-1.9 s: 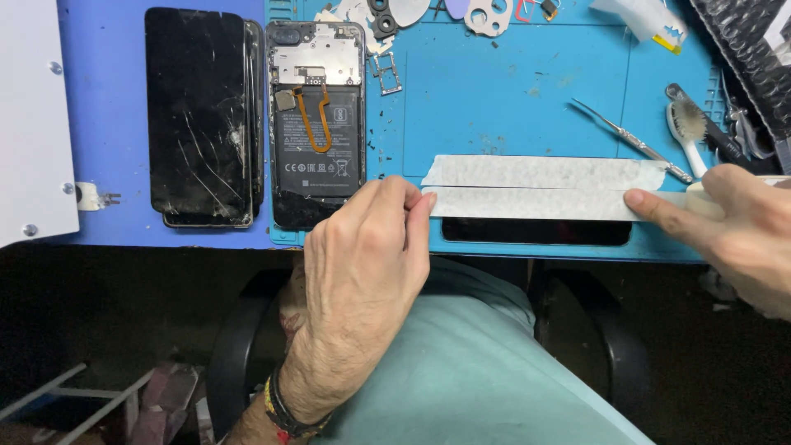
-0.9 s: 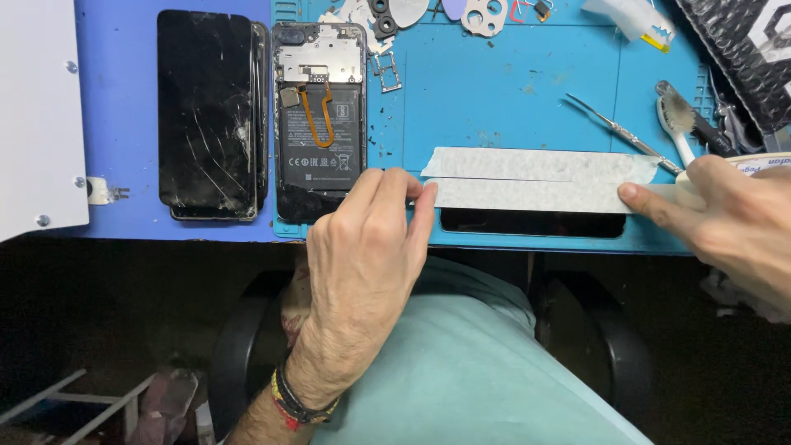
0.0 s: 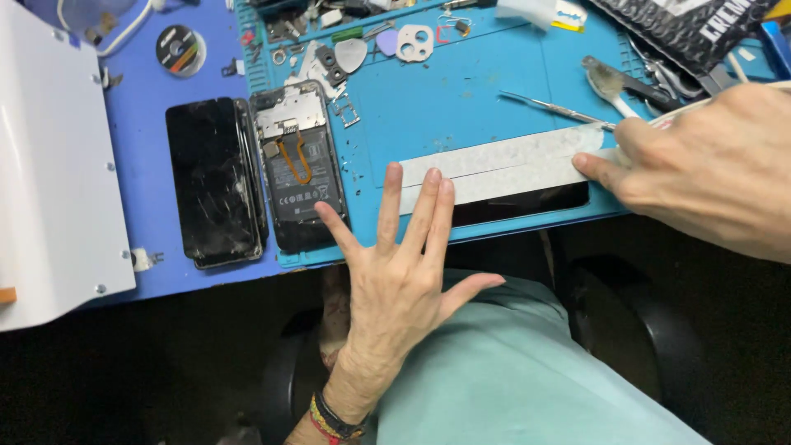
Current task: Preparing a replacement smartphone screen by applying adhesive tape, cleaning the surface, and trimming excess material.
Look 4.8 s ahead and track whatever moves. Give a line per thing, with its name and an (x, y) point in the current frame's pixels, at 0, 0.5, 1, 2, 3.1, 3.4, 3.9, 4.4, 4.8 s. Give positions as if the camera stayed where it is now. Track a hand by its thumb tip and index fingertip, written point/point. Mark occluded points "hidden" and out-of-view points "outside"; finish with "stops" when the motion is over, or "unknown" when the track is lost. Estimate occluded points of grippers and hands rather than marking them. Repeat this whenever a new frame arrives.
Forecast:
roll of masking tape: (686, 117) (782, 101) (786, 100) (783, 92) outside outside outside (760, 146) (740, 162)
left hand: (512, 277)/(450, 182) (556, 277)/(510, 171) (617, 282)/(564, 155) (557, 273)/(490, 163) (623, 252)/(597, 137) (622, 180)/(587, 149) (601, 147)/(599, 146) (593, 150)/(592, 143) (601, 156)/(585, 147)
right hand: (641, 178)/(585, 148) (624, 180)/(604, 163) (637, 170)/(645, 185) (630, 162)/(641, 174) (647, 147)/(667, 159) (653, 146)/(673, 153) (639, 141)/(669, 153) (646, 153)/(651, 163) (657, 181)/(652, 193)

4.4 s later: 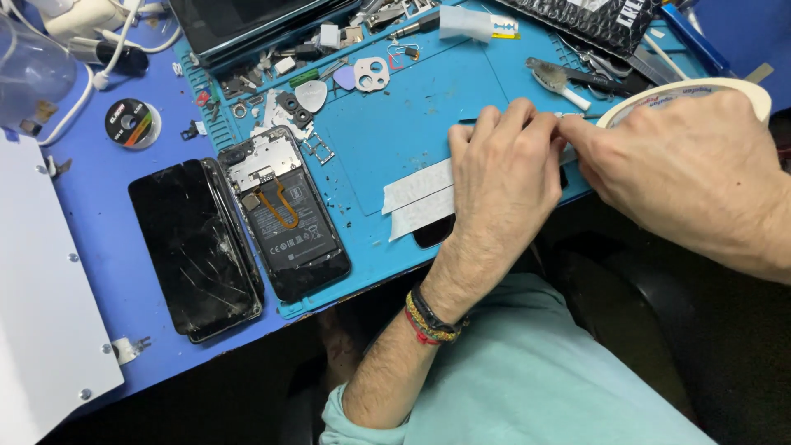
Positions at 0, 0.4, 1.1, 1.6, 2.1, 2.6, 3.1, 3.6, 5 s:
roll of masking tape: (686, 111) (674, 127) (687, 239) (606, 242) (611, 245) (672, 148) (640, 146) (641, 144) (631, 150)
left hand: (551, 143)/(548, 137) (558, 146)/(543, 142) (550, 142)/(554, 111) (537, 275)/(536, 275) (501, 267)/(488, 289) (405, 251)/(399, 276) stops
right hand: (595, 136)/(601, 144) (610, 158)/(609, 169) (638, 266)/(637, 210) (568, 305)/(524, 248) (615, 317)/(545, 251) (684, 178)/(632, 158) (630, 185)/(573, 167) (654, 184)/(665, 194) (631, 183)/(571, 164)

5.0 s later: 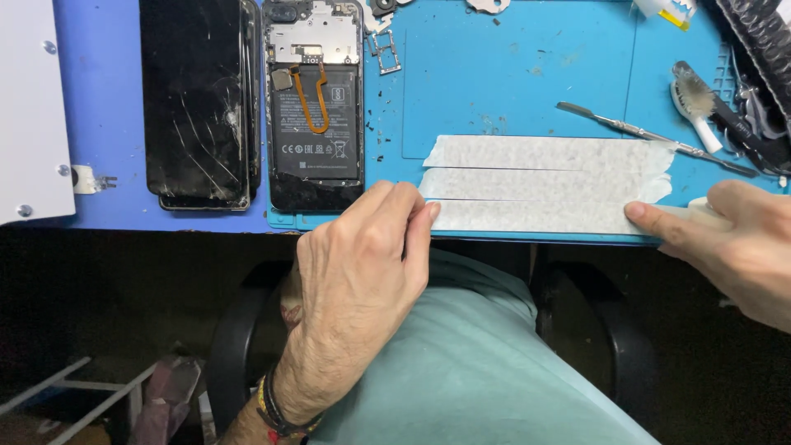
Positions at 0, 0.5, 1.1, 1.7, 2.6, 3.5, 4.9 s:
roll of masking tape: (709, 211) (709, 211) (702, 208) (685, 208) outside hidden outside
left hand: (429, 207)/(404, 230) (429, 205)/(403, 228) (433, 201)/(405, 215) (499, 286)/(490, 209) (513, 308)/(509, 209) (620, 309)/(686, 198) (699, 212)/(699, 201)
right hand: (683, 244)/(636, 196) (687, 247)/(633, 196) (703, 249)/(632, 193) (694, 238)/(628, 190) (676, 238)/(647, 223) (714, 200)/(759, 216) (731, 208)/(749, 236)

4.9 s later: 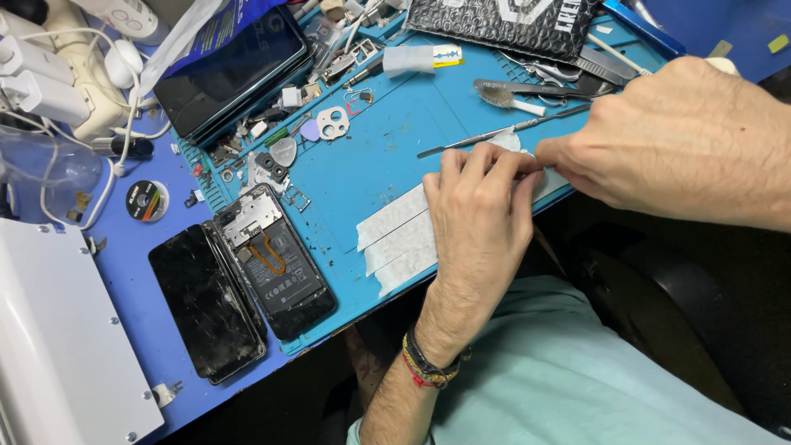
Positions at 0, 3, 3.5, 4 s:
replacement phone screen: (426, 222) (465, 193) (481, 193) (435, 198)
left hand: (536, 175)/(530, 169) (497, 216)/(442, 154) (488, 186)/(464, 176) (387, 171)/(362, 201)
right hand: (568, 153)/(600, 161) outside (672, 78)/(662, 72) (445, 164)/(423, 106)

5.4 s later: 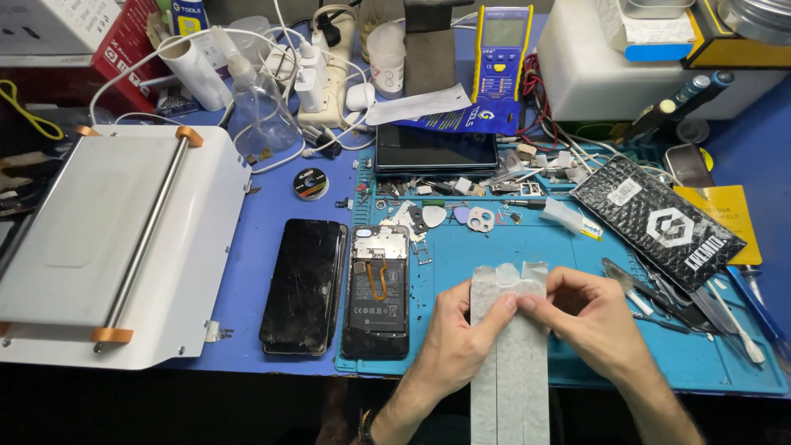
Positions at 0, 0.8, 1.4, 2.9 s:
left hand: (513, 297)/(506, 314) (512, 304)/(512, 304) stops
right hand: (522, 302)/(544, 312) (521, 302)/(544, 310) (526, 283)/(540, 293) unknown

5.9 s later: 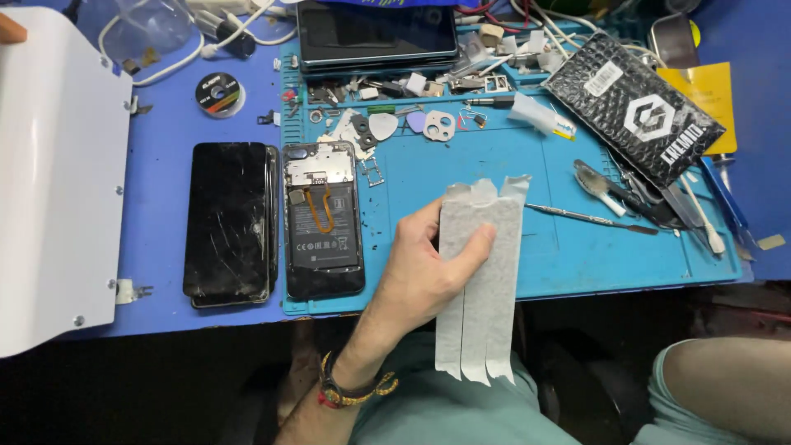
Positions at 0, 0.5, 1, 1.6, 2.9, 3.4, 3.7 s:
small metal scissors: (628, 179) (628, 179) (628, 179) (667, 194) (664, 185) (580, 244) (539, 242)
left hand: (488, 228)/(483, 233) (481, 232)/(476, 235) (485, 227)/(484, 225) (473, 217)/(473, 215) (481, 221)/(479, 225) (487, 227)/(498, 220) (479, 223)/(480, 217)

